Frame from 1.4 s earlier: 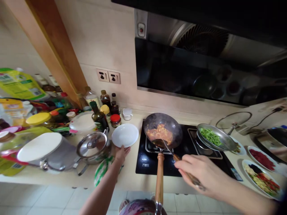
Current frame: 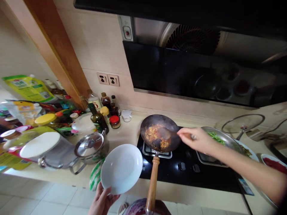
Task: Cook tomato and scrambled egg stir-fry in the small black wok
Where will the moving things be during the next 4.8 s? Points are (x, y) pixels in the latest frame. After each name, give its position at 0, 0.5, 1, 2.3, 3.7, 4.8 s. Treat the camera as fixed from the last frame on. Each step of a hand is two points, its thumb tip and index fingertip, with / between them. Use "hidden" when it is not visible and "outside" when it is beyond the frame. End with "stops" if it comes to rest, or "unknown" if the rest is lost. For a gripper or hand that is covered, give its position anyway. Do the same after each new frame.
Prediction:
white shallow bowl: (122, 169) (118, 169) (131, 136) (157, 127) (137, 139) (156, 134)
metal spatula with wooden handle: (177, 134) (174, 133) (181, 135) (191, 145) (184, 140) (188, 156)
tomato and scrambled egg stir-fry: (157, 136) (156, 134) (159, 134) (154, 128) (134, 138) (153, 134)
left hand: (114, 184)/(106, 173) (105, 182)/(99, 171) (120, 143)/(115, 136) (150, 131)/(144, 127) (127, 146)/(122, 140) (146, 140)/(142, 134)
right hand: (181, 137)/(178, 138) (185, 131)/(183, 132) (190, 134)/(188, 134) (203, 162)/(197, 156) (195, 140)/(193, 139) (206, 182)/(200, 175)

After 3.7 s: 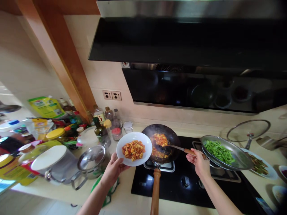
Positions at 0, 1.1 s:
white shallow bowl: (134, 149) (153, 144)
metal spatula with wooden handle: (183, 150) (183, 165)
tomato and scrambled egg stir-fry: (134, 150) (152, 145)
left hand: (126, 157)/(122, 152) (145, 151)/(141, 145)
right hand: (193, 149)/(192, 149) (202, 193)/(194, 185)

